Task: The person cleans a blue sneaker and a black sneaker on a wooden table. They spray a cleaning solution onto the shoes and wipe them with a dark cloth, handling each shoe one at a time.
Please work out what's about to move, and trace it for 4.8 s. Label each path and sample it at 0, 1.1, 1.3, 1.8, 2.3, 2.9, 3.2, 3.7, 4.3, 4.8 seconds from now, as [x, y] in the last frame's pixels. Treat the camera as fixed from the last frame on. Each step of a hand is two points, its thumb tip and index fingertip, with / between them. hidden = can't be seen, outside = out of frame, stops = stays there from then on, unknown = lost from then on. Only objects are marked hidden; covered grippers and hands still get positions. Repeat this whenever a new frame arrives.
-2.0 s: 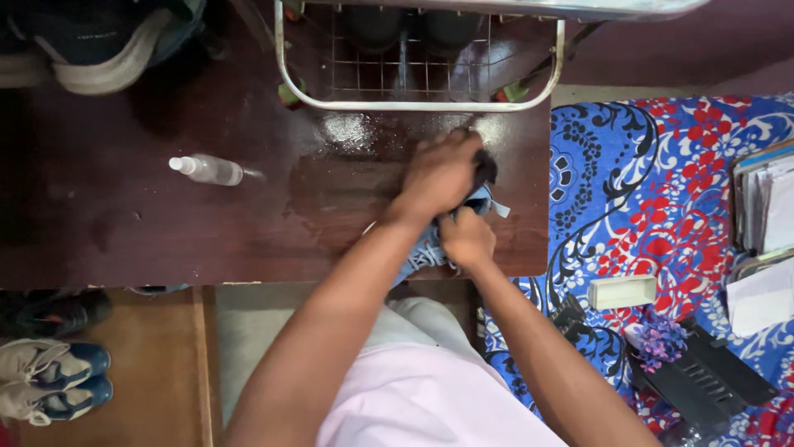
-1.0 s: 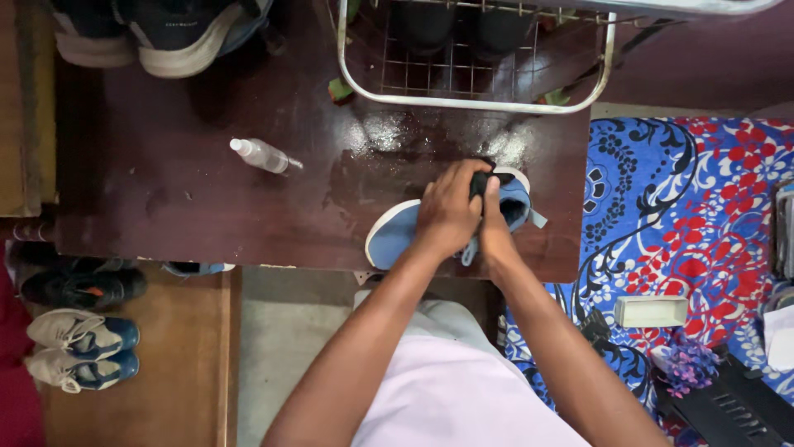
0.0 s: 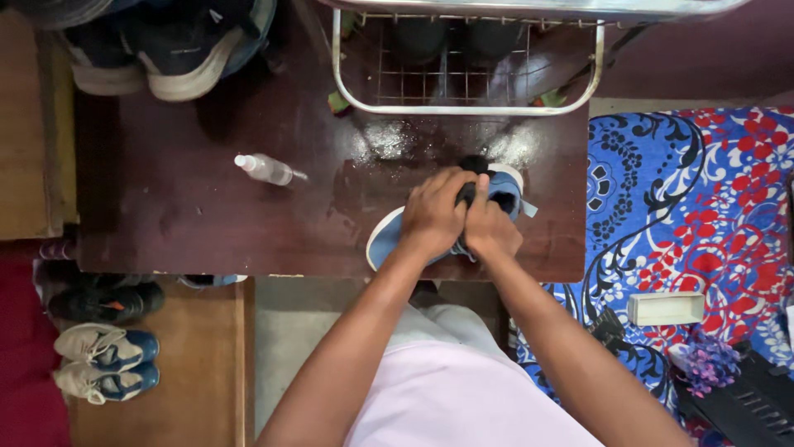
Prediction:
blue sneaker with white sole: [447, 221] [449, 219] [450, 218] [453, 212] [457, 224] [458, 232] [453, 230] [465, 224] [466, 209] [491, 206]
dark cleaning cloth: [471, 178] [387, 195] [387, 197] [391, 203] [392, 200] [438, 247] [447, 267] [445, 179] [482, 226] [483, 222]
left hand: [463, 205]/[471, 177] [388, 229]/[394, 196] [387, 231]/[394, 198] [392, 237]/[394, 205] [411, 225]/[393, 198] [445, 269]/[441, 248] [453, 293]/[441, 247] [438, 193]/[437, 162] [469, 241]/[475, 213] [478, 242]/[466, 216]
right hand: [481, 182]/[480, 210] [435, 259]/[467, 246] [441, 242]/[465, 221] [440, 230]/[471, 205] [442, 234]/[465, 232] [461, 232]/[449, 236] [460, 230]/[457, 239] [493, 210]/[467, 208] [514, 196]/[478, 202] [521, 199]/[500, 196]

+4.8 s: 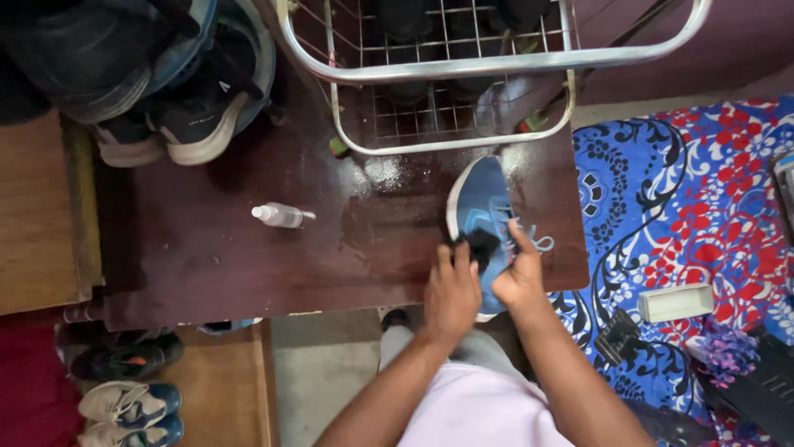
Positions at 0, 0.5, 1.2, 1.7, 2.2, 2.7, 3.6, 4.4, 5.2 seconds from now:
blue sneaker with white sole: [484, 230] [495, 234] [485, 236] [485, 235] [467, 250] [482, 252] [481, 245] [498, 214] [492, 222]
dark cleaning cloth: [478, 247] [481, 236] [485, 313] [454, 223] [494, 255] [482, 251] [469, 259] [503, 263] [460, 247]
left hand: [476, 266]/[462, 243] [473, 242]/[470, 225] [480, 329]/[492, 314] [445, 235]/[435, 206] [488, 278]/[491, 258] [474, 259]/[475, 247] [474, 270]/[468, 243] [498, 279]/[509, 254] [444, 251]/[463, 238]
right hand: [511, 221]/[492, 220] [516, 222]/[502, 218] [507, 218]/[493, 215] [481, 245]/[484, 235] [463, 275]/[463, 257] [457, 297]/[457, 268] [434, 271]/[428, 249] [437, 251]/[431, 219] [449, 254]/[463, 221]

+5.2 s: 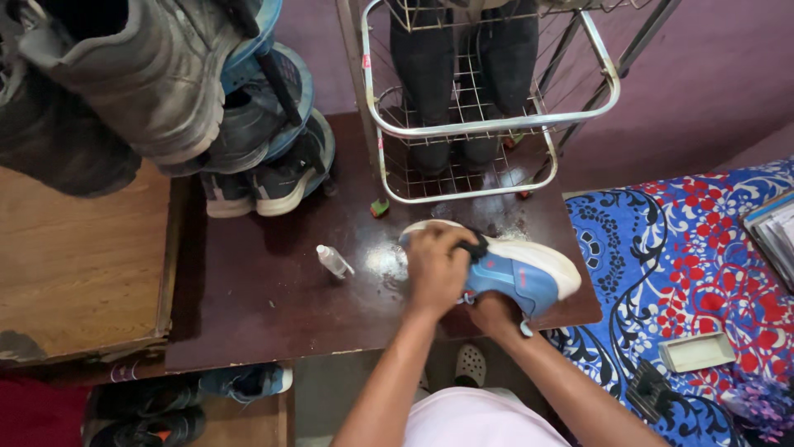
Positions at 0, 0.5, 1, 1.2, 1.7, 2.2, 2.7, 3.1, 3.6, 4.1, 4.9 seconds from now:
blue sneaker with white sole: [496, 267] [464, 255] [492, 253] [481, 219] [464, 250] [516, 227] [480, 242] [468, 259] [466, 287] [487, 252] [441, 271]
dark cleaning cloth: [471, 246] [474, 245] [461, 228] [483, 260] [432, 185] [478, 282] [443, 323] [418, 279] [424, 247] [453, 274] [446, 319]
left hand: [460, 251]/[473, 239] [550, 261]/[557, 251] [455, 235]/[452, 216] [479, 274]/[476, 258] [429, 190]/[429, 170] [476, 298]/[469, 282] [420, 278]/[441, 264] [427, 265]/[440, 244] [426, 252]/[433, 243] [451, 283]/[456, 281] [449, 305]/[430, 299]
right hand: [465, 298]/[473, 269] [462, 297]/[457, 275] [480, 254]/[485, 251] [510, 217]/[495, 219] [496, 236]/[472, 228] [547, 234]/[535, 218] [501, 250]/[485, 235] [493, 255]/[465, 256] [478, 269]/[477, 268] [495, 245]/[493, 249] [457, 273]/[451, 275]

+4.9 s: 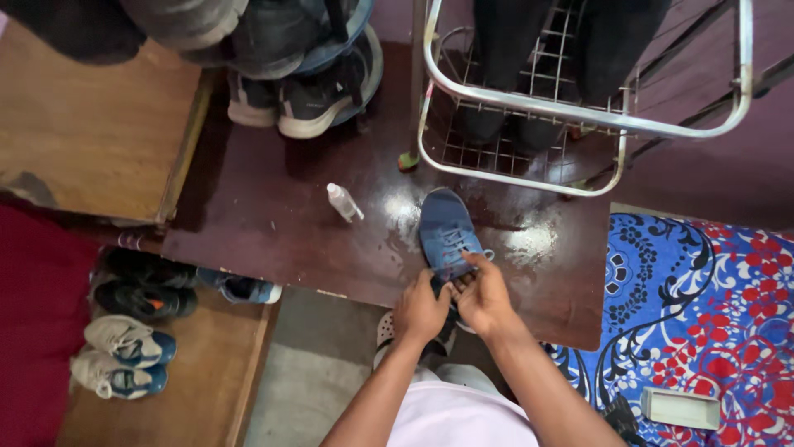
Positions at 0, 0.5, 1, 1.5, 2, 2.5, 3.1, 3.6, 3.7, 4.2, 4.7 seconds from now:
blue sneaker with white sole: [452, 248] [461, 253] [423, 271] [324, 300] [202, 364] [179, 345] [195, 336] [202, 328] [202, 323] [201, 289] [201, 289]
dark cleaning cloth: [440, 298] [443, 307] [421, 379] [344, 414] [266, 418] [230, 379] [236, 357] [242, 351] [244, 348] [200, 325] [184, 296]
left hand: [449, 287]/[431, 273] [463, 299]/[435, 298] [427, 330]/[416, 329] [329, 372]/[311, 365] [227, 399]/[218, 402] [196, 366]/[190, 372] [209, 354]/[203, 360] [217, 342]/[205, 358] [220, 341]/[210, 358] [197, 330]/[182, 325] [177, 292]/[166, 286]
right hand: [468, 256]/[461, 255] [487, 293]/[512, 269] [443, 330]/[453, 308] [345, 365]/[353, 335] [221, 396]/[230, 361] [210, 358]/[218, 348] [224, 308]/[235, 305] [215, 320]/[221, 311] [216, 315]/[225, 310] [185, 316]/[187, 318] [198, 276]/[187, 273]

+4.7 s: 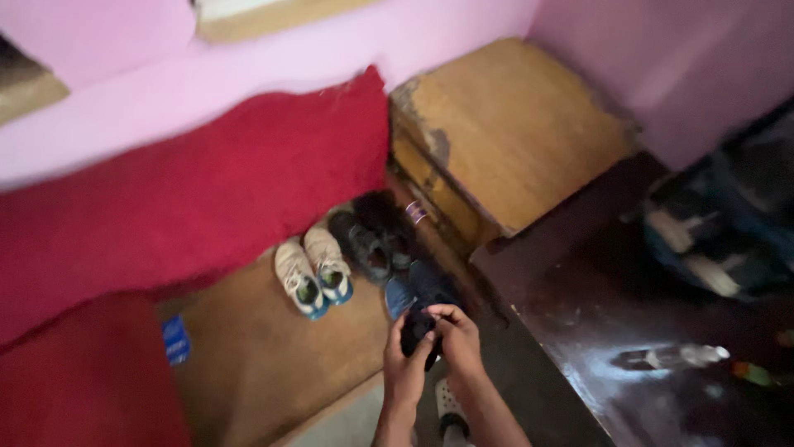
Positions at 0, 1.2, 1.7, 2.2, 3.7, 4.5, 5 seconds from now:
dark cleaning cloth: [419, 333] [672, 349] outside outside hidden hidden outside
dusty black sneaker: hidden [706, 114] [706, 114] [762, 95] [734, 91] [770, 103] [720, 127]
left hand: [431, 334]/[411, 312] [704, 355]/[679, 325] outside outside outside outside outside
right hand: [438, 326]/[429, 314] [697, 349]/[682, 296] outside outside outside [793, 261]/outside outside

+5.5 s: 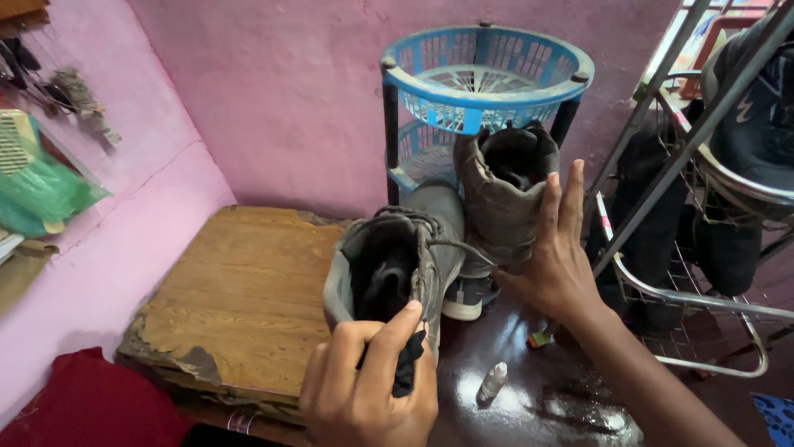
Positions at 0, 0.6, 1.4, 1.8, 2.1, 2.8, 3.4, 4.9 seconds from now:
dark cleaning cloth: [407, 360] outside outside outside outside [520, 424] [523, 431] [523, 431]
dusty black sneaker: [397, 273] [407, 356] [586, 410] [610, 416] [605, 423] [620, 416] [622, 424] [687, 441]
dusty grey-black sneaker: [506, 189] [497, 211] stops
small clear spray bottle: [493, 382] [493, 382] [493, 382] [493, 382] [493, 382] [493, 382] [489, 396] outside
left hand: [417, 332]/[415, 306] [407, 425]/[405, 401] outside outside outside [528, 442]/[521, 410] [505, 410]/[472, 383] outside/[616, 421]
right hand: [494, 276]/[560, 172] [496, 294]/[562, 239] outside outside/[624, 439] [658, 437]/[645, 427] [670, 443]/[667, 424] [625, 435]/[641, 436] [711, 443]/outside

